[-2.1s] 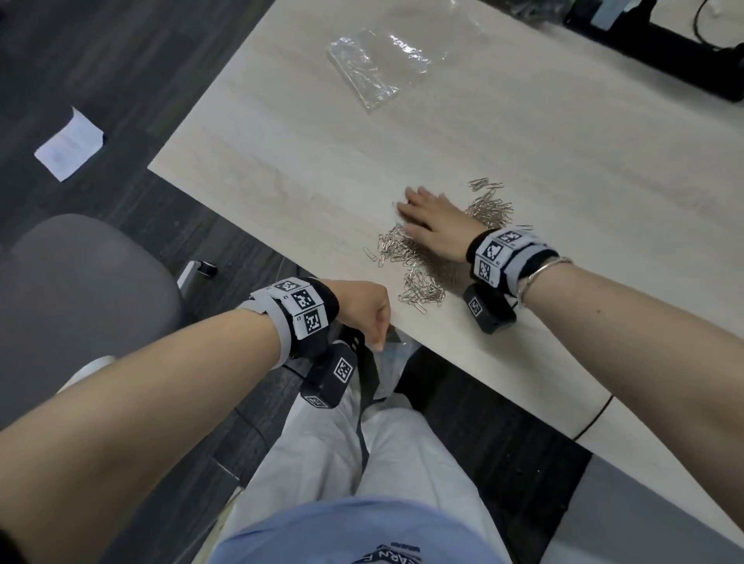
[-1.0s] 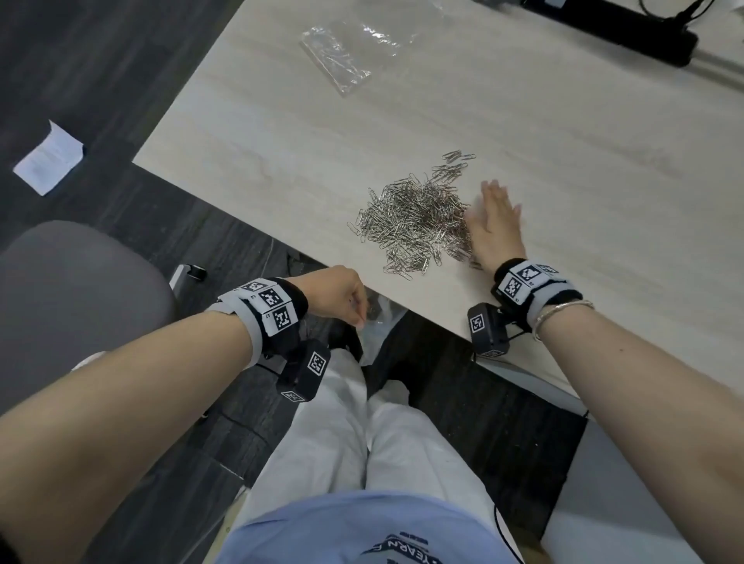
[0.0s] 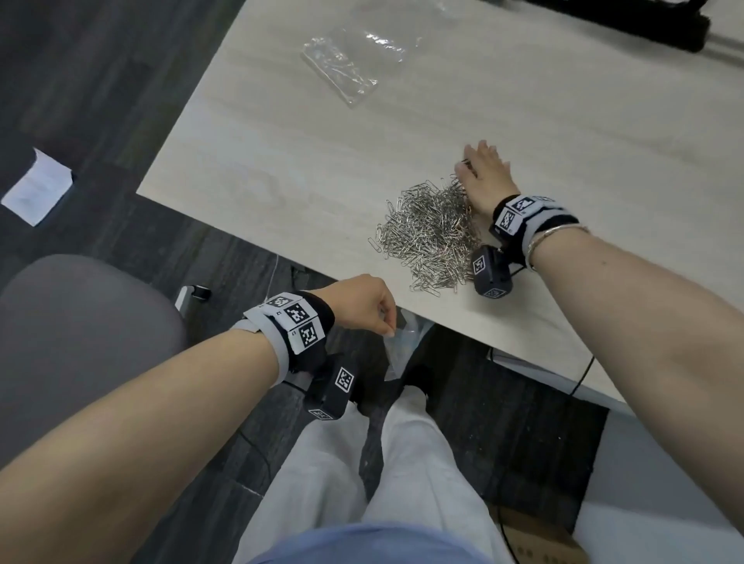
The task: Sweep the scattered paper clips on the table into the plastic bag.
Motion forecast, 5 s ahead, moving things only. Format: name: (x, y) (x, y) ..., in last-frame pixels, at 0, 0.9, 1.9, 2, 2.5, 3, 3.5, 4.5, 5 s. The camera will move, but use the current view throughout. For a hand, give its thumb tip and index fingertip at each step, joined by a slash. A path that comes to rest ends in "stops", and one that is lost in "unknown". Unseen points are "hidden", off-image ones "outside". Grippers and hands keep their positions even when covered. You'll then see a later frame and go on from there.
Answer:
small clear plastic bag: (403, 343) (408, 342) (412, 369) (411, 370) (400, 391) (409, 371) (413, 356) (407, 360) (402, 358)
left hand: (390, 334)/(389, 333) (387, 343)/(391, 343) (391, 374)/(389, 375) (381, 369)/(379, 373) (364, 369)/(365, 365) (393, 348)/(393, 351) (395, 343)/(404, 348) (390, 341)/(406, 349) (381, 338)/(399, 345)
right hand: (456, 165)/(468, 146) (475, 313)/(490, 268) (433, 388)/(412, 360) (441, 402)/(437, 387) (449, 401)/(445, 393) (460, 360)/(444, 358) (498, 306)/(497, 264) (455, 351)/(463, 298) (446, 340)/(448, 280)

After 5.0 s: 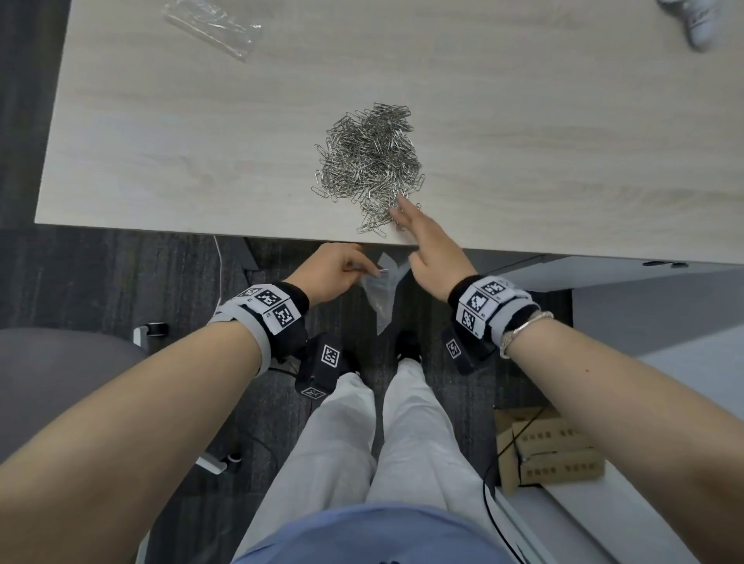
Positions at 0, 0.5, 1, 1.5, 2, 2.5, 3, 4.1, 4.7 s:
left hand: (359, 278)/(378, 278) (356, 278)/(371, 277) (366, 280)/(377, 279) (363, 280)/(375, 280) (359, 278)/(369, 277) (360, 278)/(368, 276) (357, 277)/(368, 277) (362, 276)/(370, 277) (377, 278)/(384, 279)
right hand: (420, 255)/(402, 197) (400, 261)/(367, 217) (420, 249)/(408, 192) (403, 279)/(387, 216) (404, 239)/(383, 180) (407, 256)/(380, 202) (396, 263)/(368, 207) (379, 170)/(378, 140) (441, 211)/(439, 169)

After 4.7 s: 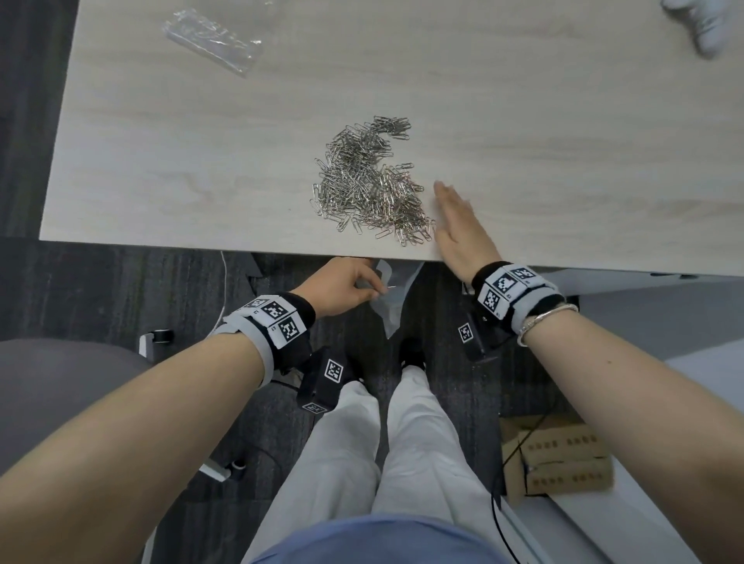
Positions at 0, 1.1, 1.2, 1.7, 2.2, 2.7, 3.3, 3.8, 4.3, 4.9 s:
right hand: (441, 225)/(439, 183) (431, 278)/(405, 240) (428, 247)/(408, 210) (420, 259)/(390, 222) (424, 258)/(401, 221) (422, 270)/(395, 228) (413, 274)/(380, 236) (397, 258)/(363, 218) (426, 262)/(400, 216) (400, 145)/(388, 118)

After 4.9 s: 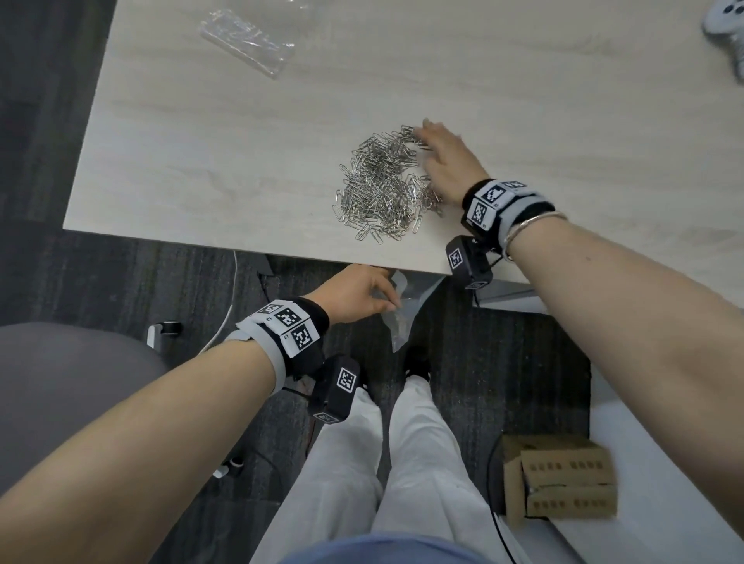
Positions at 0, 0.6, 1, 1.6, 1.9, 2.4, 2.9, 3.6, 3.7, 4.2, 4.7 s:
pile of silver paper clips: (385, 183) (382, 187) (380, 189) (385, 195) (384, 193) stops
right hand: (427, 156)/(416, 129) (420, 168)/(422, 147) (417, 234)/(418, 205) (448, 271)/(443, 223) (441, 285)/(432, 236) (440, 272)/(442, 218) (429, 275)/(417, 222) (437, 270)/(422, 216) (430, 270)/(413, 216) (415, 304)/(399, 247) (418, 279)/(389, 228)

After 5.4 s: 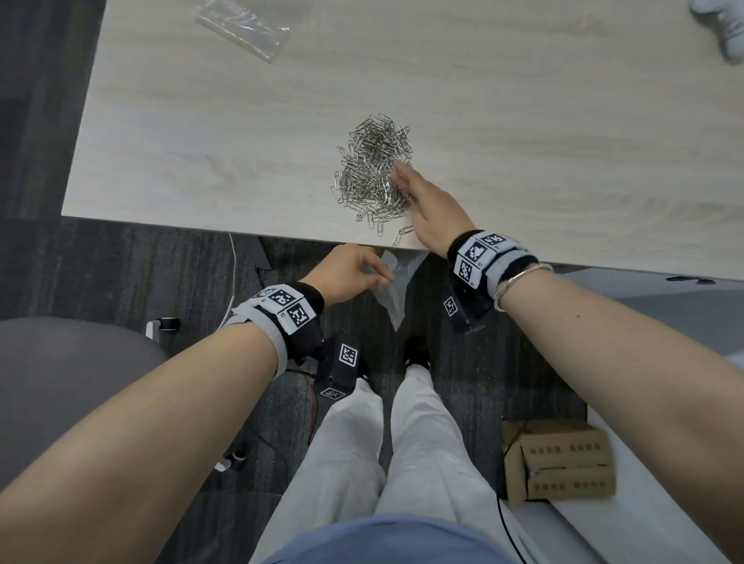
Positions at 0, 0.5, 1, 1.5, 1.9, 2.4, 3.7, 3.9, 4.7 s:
small clear plastic bag: (396, 286) (399, 287) (398, 283) (395, 289) (394, 288) (389, 286) (384, 284) stops
left hand: (387, 280)/(391, 280) (389, 279)/(393, 280) (387, 279)/(391, 279) (388, 277)/(392, 278) (388, 278)/(391, 276) (380, 277)/(384, 277) (372, 276)/(375, 275) stops
right hand: (421, 211)/(398, 164) (425, 238)/(401, 194) (425, 237)/(412, 193) (412, 277)/(393, 221) (418, 260)/(397, 203) (407, 253)/(371, 210) (402, 237)/(375, 189) (405, 248)/(376, 203) (408, 249)/(386, 199)

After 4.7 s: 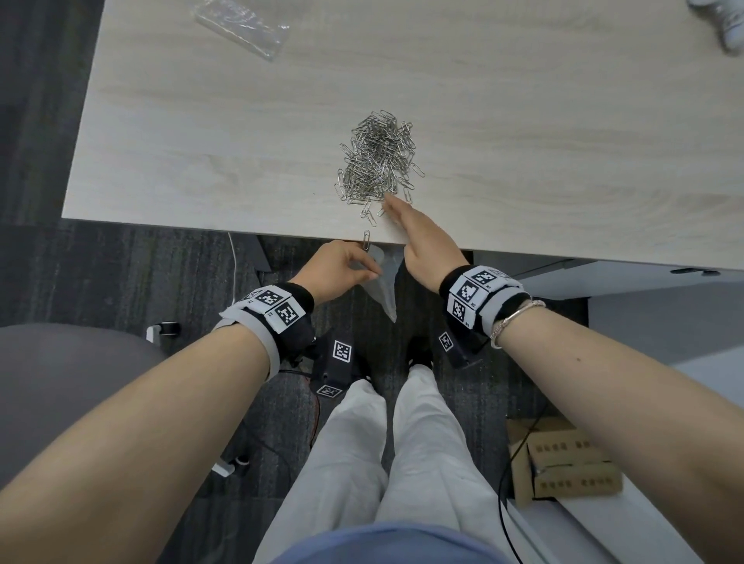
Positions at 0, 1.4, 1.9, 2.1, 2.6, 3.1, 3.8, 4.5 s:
small clear plastic bag: (385, 280) (387, 278) (381, 278) (384, 276) (399, 276) (409, 277) (412, 279) (402, 284)
left hand: (377, 273)/(380, 273) (376, 273)/(380, 273) (373, 270)/(376, 270) (374, 271)/(378, 271) (387, 273)/(391, 273) (398, 275)/(401, 275) (401, 274)/(406, 273) (394, 275)/(398, 276)
right hand: (414, 245)/(390, 195) (409, 256)/(381, 222) (383, 137)/(368, 107) (380, 141)/(376, 120) (417, 193)/(416, 163) (431, 234)/(425, 191) (430, 272)/(409, 226) (423, 245)/(397, 202)

